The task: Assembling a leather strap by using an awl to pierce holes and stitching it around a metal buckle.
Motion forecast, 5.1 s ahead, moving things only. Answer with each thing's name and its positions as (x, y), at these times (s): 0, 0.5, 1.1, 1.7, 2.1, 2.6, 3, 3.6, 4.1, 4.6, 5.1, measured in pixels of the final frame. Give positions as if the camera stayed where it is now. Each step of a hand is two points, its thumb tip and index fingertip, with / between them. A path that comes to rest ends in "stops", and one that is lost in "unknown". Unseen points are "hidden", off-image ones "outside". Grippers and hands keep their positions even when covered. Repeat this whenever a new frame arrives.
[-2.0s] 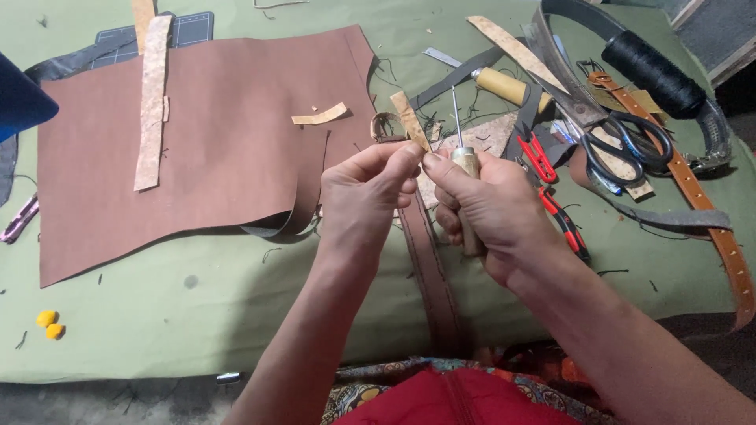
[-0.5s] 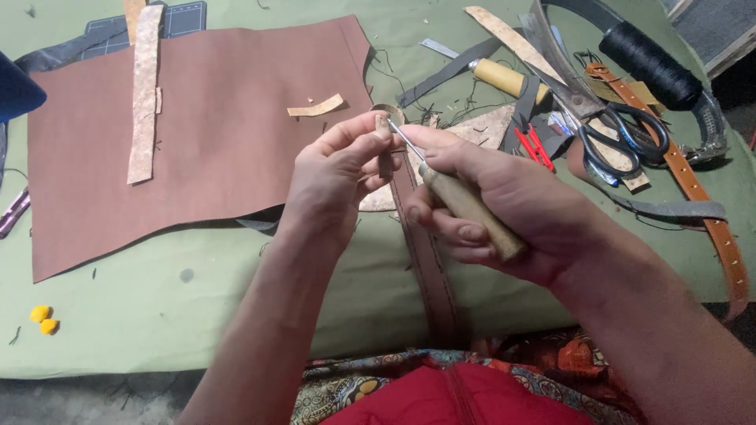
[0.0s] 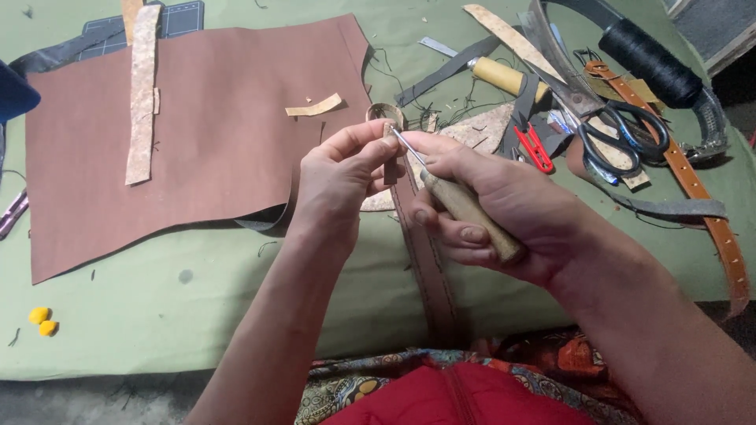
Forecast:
wooden-handled awl: (446, 191) (449, 175) (472, 243) (514, 189) (480, 183) (478, 177) (469, 175) (457, 170) (451, 146) (432, 133) (439, 133)
red and black pliers: (524, 220) (524, 220) (524, 220) (524, 220) (524, 220) (524, 220) (524, 220) (524, 220) (524, 220) (532, 192) (548, 141)
left hand: (396, 142)/(395, 132) (398, 147)/(401, 138) (431, 202)/(434, 193) (438, 178)/(446, 181) (423, 179)/(432, 185) (428, 181)/(442, 177) (424, 190)/(418, 182) (443, 186)/(431, 170) (451, 164)/(446, 153) (433, 151)/(425, 150) (441, 149)/(433, 154)
right hand: (423, 163)/(382, 147) (440, 161)/(467, 183) (448, 216)/(438, 223) (511, 146)/(479, 175) (494, 138)/(474, 170) (484, 129)/(460, 165) (481, 131)/(455, 163) (454, 126)/(445, 157) (452, 70)/(447, 107) (518, 217)/(552, 199) (540, 160)/(563, 160)

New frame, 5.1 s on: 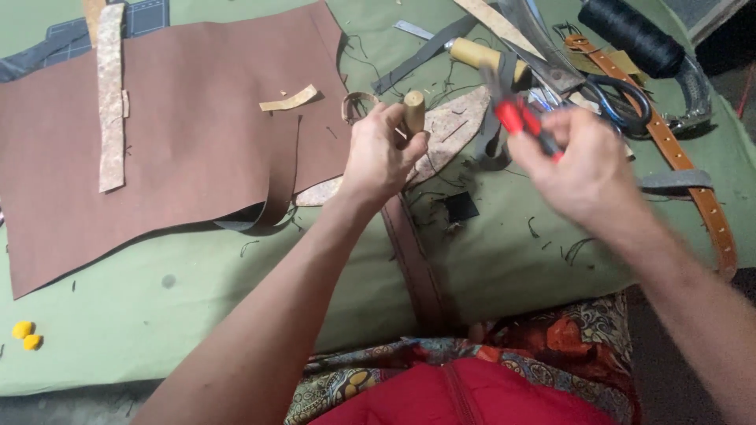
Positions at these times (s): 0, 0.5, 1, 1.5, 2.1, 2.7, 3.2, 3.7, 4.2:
wooden-handled awl: (413, 118) (420, 119) (418, 126) (423, 123) (408, 124) (441, 154) (441, 174) (452, 173) (463, 57)
red and black pliers: (517, 118) (487, 63) (450, 124) (457, 100) (517, 153) hidden hidden hidden (514, 189)
left hand: (417, 134)/(409, 140) (422, 139)/(417, 141) (424, 141)/(418, 145) (426, 146)/(418, 148) (421, 141)/(407, 142) (433, 167)/(421, 138) (408, 197)/(403, 176) (399, 194)/(398, 170) (352, 16)/(374, 17)
right hand: (516, 139)/(539, 138) (479, 108)/(489, 41) (455, 164)/(461, 95) (455, 144)/(474, 93) (510, 183)/(531, 150) (449, 147)/(449, 136) (449, 179)/(441, 176) (456, 180)/(453, 181) (483, 86)/(469, 45)

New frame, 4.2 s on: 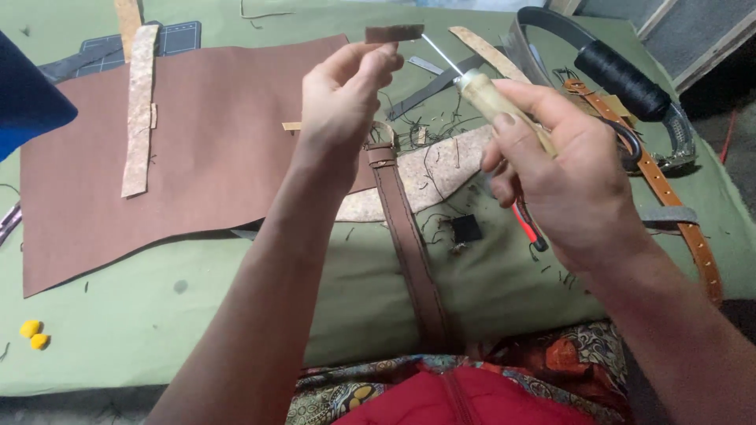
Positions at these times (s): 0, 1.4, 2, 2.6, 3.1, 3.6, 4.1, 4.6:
wooden-handled awl: (482, 94) (433, 151) (431, 171) (433, 169) (443, 168) (430, 172) (428, 176) (429, 192)
small brown and tan leather strip: (393, 33) (380, 128) (385, 130) (385, 134) (387, 133) hidden hidden hidden
left hand: (387, 54)/(404, 56) (385, 112)/(390, 121) (385, 131)/(395, 137) (387, 134)/(392, 142) (387, 134)/(395, 140) (387, 132)/(392, 124) (385, 131)/(390, 132) (384, 150)/(394, 142)
right hand: (500, 120)/(487, 85) (455, 145)/(426, 166) (436, 198)/(436, 156) (438, 177)/(429, 176) (459, 169)/(430, 173) (431, 192)/(430, 169) (432, 179)/(423, 188) (428, 204)/(419, 197)

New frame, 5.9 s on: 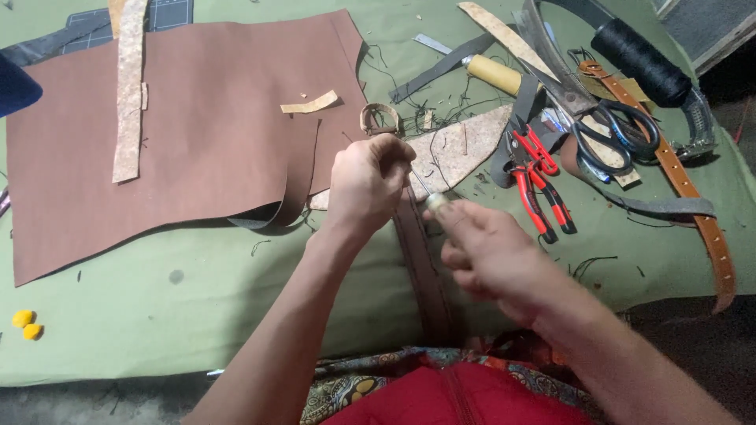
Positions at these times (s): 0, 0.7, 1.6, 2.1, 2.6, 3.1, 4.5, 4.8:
wooden-handled awl: (438, 207) (431, 216) (443, 209) (446, 205) (436, 187) (440, 203) (442, 193) (452, 182)
small brown and tan leather strip: hidden hidden hidden hidden (397, 155) (398, 158) (397, 150) (383, 126)
left hand: (398, 167)/(413, 163) (392, 179)/(407, 169) (401, 168)/(417, 157) (394, 173)/(412, 162) (399, 149)/(411, 140) (403, 162)/(405, 164) (397, 155)/(409, 161) (395, 139)/(401, 126)
right hand: (442, 204)/(421, 216) (432, 219)/(422, 227) (440, 214)/(437, 212) (453, 195)/(484, 215) (445, 187)/(419, 198) (435, 204)/(417, 189) (438, 189)/(416, 188) (433, 193)/(429, 164)

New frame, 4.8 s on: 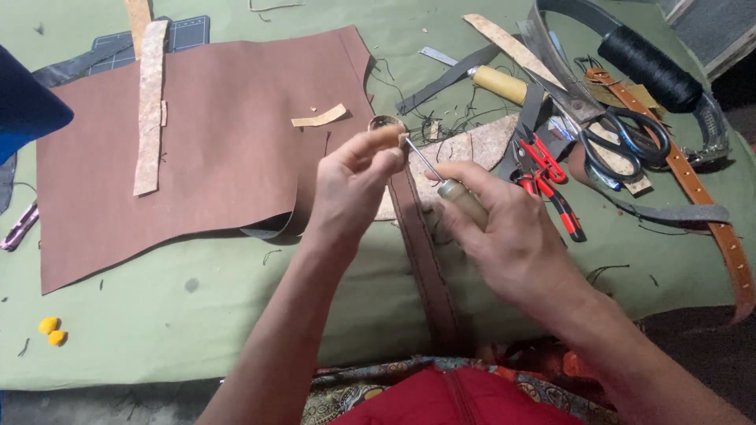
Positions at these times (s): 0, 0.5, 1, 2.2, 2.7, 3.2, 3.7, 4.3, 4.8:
wooden-handled awl: (455, 194) (450, 198) (446, 200) (443, 209) (445, 214) (450, 202) (439, 215) stops
left hand: (399, 153)/(405, 140) (394, 148)/(395, 151) (396, 157)/(394, 157) (411, 150)/(414, 154) (415, 159)/(418, 162) (417, 140)/(432, 131) (409, 156)/(424, 149) (413, 159)/(427, 151) (409, 167)/(423, 157)
right hand: (436, 205)/(432, 176) (435, 214)/(431, 173) (435, 204)/(414, 184) (445, 195)/(446, 214) (440, 199)/(426, 222) (454, 184)/(440, 213) (436, 198)/(427, 234) (439, 200)/(425, 232) (428, 210)/(437, 248)

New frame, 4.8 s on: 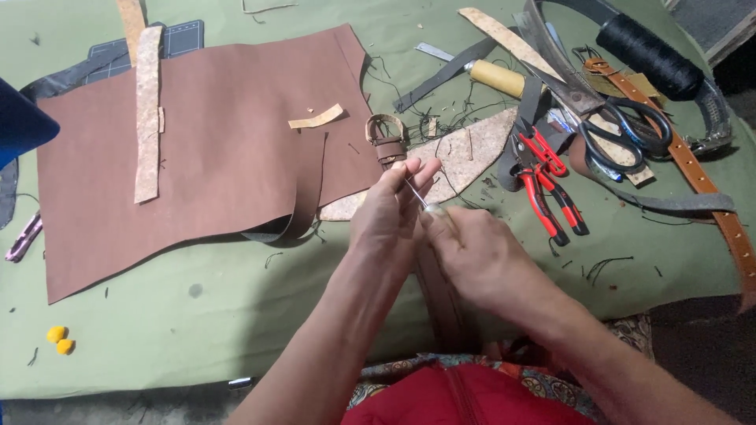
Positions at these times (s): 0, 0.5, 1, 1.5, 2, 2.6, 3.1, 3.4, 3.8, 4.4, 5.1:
wooden-handled awl: (435, 216) (440, 208) (441, 192) (445, 171) (443, 179) (439, 200) (436, 202) (436, 204) (444, 201) (436, 205) (432, 218)
small brown and tan leather strip: hidden hidden hidden (386, 124) (383, 129) (384, 133) (379, 174) (383, 167) (386, 143) hidden hidden
left hand: (406, 167)/(420, 156) (411, 158)/(425, 152) (408, 125)/(431, 124) (388, 125)/(422, 124) (379, 132)/(421, 128) (385, 141)/(402, 158) (380, 140)/(394, 167) (387, 145)/(396, 161) (385, 152)/(389, 163) (379, 131)/(404, 133) (404, 159)/(416, 162)
right hand: (426, 209)/(437, 247) (434, 203)/(450, 243) (440, 175)/(425, 210) (455, 155)/(457, 179) (453, 162)/(452, 193) (441, 174)/(421, 228) (433, 184)/(423, 239) (434, 187)/(421, 239) (422, 207)/(463, 241) (414, 217)/(439, 239) (428, 212)/(427, 250)

